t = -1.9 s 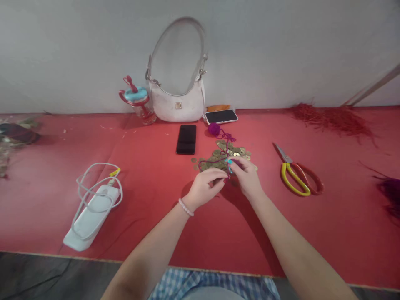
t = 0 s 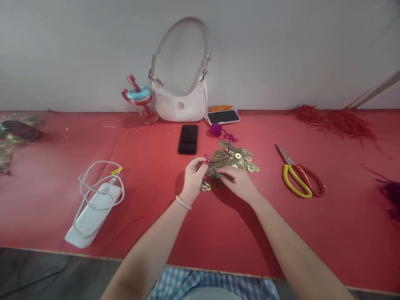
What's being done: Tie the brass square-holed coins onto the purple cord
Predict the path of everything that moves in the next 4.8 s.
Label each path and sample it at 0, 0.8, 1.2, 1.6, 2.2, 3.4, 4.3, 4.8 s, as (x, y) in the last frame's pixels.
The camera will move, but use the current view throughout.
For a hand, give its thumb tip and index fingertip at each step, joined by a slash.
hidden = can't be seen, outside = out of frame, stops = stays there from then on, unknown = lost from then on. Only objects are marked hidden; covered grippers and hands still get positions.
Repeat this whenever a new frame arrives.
purple cord: (214, 162) (221, 166) (220, 167) (220, 168) (221, 168) (223, 168) (217, 163) (216, 164)
left hand: (208, 163)/(206, 161) (218, 173)/(222, 170) (215, 170)/(219, 166) (216, 172)/(219, 166) (217, 172)/(221, 166) (224, 175)/(226, 174) (210, 164)/(212, 162) (212, 167)/(215, 164)
right hand: (221, 174)/(215, 174) (228, 168)/(221, 166) (224, 169)/(222, 164) (223, 169)/(221, 169) (223, 170)/(222, 169) (226, 168)/(224, 169) (228, 168)/(224, 166) (218, 173)/(217, 174)

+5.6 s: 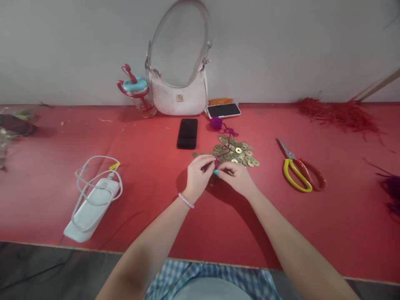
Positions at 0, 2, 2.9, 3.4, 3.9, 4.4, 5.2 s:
purple cord: (217, 162) (230, 159) (219, 159) (218, 158) (217, 157) (217, 158) (220, 160)
left hand: (214, 163)/(218, 161) (229, 176)/(231, 178) (217, 161)/(220, 161) (215, 161)/(217, 159) (211, 159)/(213, 155) (212, 160)/(214, 158) (218, 165)/(219, 164)

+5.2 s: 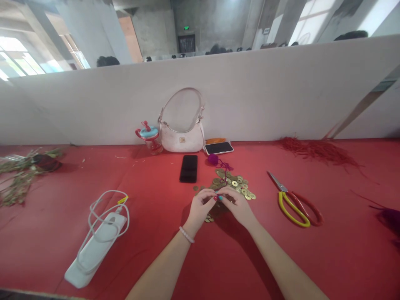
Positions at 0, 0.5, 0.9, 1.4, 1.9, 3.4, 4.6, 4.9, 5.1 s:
left hand: (216, 198)/(218, 198) (216, 197)/(218, 198) (218, 198)/(220, 199) (218, 198)/(220, 200) (220, 200)/(220, 199) (220, 201)/(220, 201) (210, 196)/(211, 193) (207, 192)/(206, 192) (212, 194)/(211, 191)
right hand: (220, 196)/(217, 196) (222, 196)/(219, 195) (223, 195)/(220, 196) (223, 195)/(220, 192) (223, 195)/(219, 195) (226, 195)/(226, 192) (221, 198)/(219, 200) (222, 196)/(220, 199) (223, 196)/(221, 196)

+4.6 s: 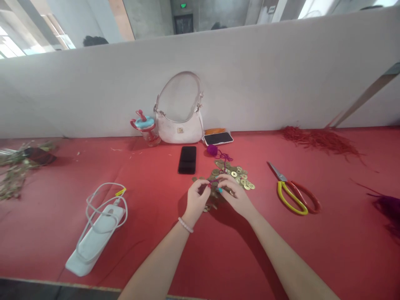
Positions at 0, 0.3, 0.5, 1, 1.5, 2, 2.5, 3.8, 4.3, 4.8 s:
left hand: (209, 187)/(210, 184) (206, 183)/(205, 183) (210, 185)/(209, 182) (212, 186)/(214, 182) (213, 189)/(217, 184) (214, 188)/(217, 188) (218, 191)/(222, 190) (214, 191)/(218, 189) (215, 189)/(218, 187) (214, 188)/(218, 186)

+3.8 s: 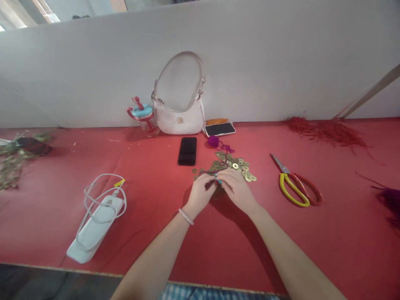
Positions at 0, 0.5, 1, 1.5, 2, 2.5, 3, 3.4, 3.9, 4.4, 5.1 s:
left hand: (215, 183)/(219, 181) (216, 181)/(219, 179) (215, 180)/(218, 178) (215, 179)/(218, 177) (215, 179)/(218, 177) (215, 180)/(219, 177) (215, 181)/(218, 179) (220, 184)/(222, 184) (219, 182)/(222, 185) (210, 176)/(213, 173) (208, 176)/(212, 174)
right hand: (221, 180)/(216, 181) (224, 178)/(221, 177) (224, 179)/(220, 178) (224, 178)/(220, 178) (224, 181)/(219, 178) (223, 181)/(219, 180) (224, 180)/(220, 180) (224, 181)/(221, 180) (219, 180)/(216, 180) (215, 187)/(214, 190) (220, 183)/(214, 183)

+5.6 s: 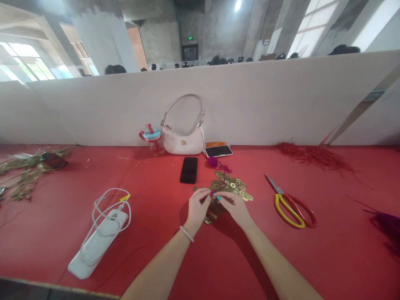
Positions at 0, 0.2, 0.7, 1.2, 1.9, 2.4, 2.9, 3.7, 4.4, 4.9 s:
purple cord: (214, 193) (214, 193) (215, 193) (215, 194) (217, 196) (217, 195) (217, 195) (223, 195) (224, 197) (219, 195)
left hand: (209, 196)/(214, 193) (209, 196)/(214, 193) (209, 196)/(215, 193) (210, 197)/(215, 193) (213, 199)/(219, 196) (213, 199)/(219, 197) (212, 198)/(217, 196) (219, 204)/(224, 204) (221, 205)/(225, 204) (216, 199)/(220, 197)
right hand: (218, 198)/(214, 196) (217, 198)/(216, 196) (216, 200)/(220, 197) (218, 198)/(221, 195) (218, 198)/(214, 193) (219, 197)/(217, 195) (218, 198)/(220, 198) (224, 192)/(225, 193) (221, 192)/(225, 194) (220, 193)/(222, 196)

